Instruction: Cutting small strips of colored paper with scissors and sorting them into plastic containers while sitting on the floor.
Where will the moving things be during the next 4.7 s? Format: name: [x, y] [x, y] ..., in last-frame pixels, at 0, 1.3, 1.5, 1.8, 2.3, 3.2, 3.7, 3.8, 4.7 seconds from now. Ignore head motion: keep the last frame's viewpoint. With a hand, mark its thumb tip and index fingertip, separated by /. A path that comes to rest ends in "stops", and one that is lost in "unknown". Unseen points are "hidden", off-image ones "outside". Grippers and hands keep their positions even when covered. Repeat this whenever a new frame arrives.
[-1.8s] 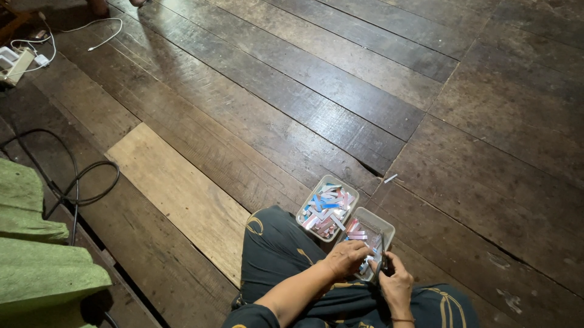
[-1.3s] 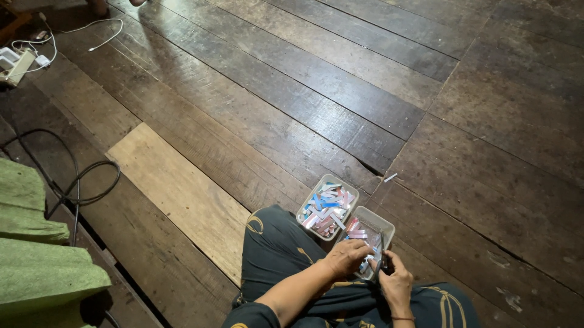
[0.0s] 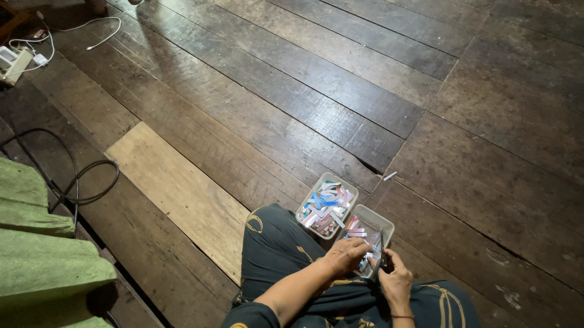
black-handled scissors: [382, 254] [374, 257] [372, 260] [370, 259] [369, 259] [368, 259] [371, 260] [370, 260] [367, 266]
small paper strip: hidden [364, 240] [362, 245] [360, 244] [360, 247] [359, 248] [357, 245] [358, 248] [359, 254]
left hand: [360, 254]/[371, 250] [364, 248]/[365, 235] [361, 249]/[360, 235] [360, 249]/[359, 234] [360, 250]/[359, 238] [362, 251]/[357, 239] [358, 250]/[356, 232] [358, 251]/[358, 232] [353, 254]/[360, 239]
right hand: [372, 261]/[383, 252] [366, 268]/[375, 254] [362, 265]/[373, 254] [363, 265]/[371, 254] [363, 265]/[370, 255] [359, 264]/[368, 256] [360, 266]/[371, 258] [360, 268]/[371, 258] [358, 271]/[366, 262]

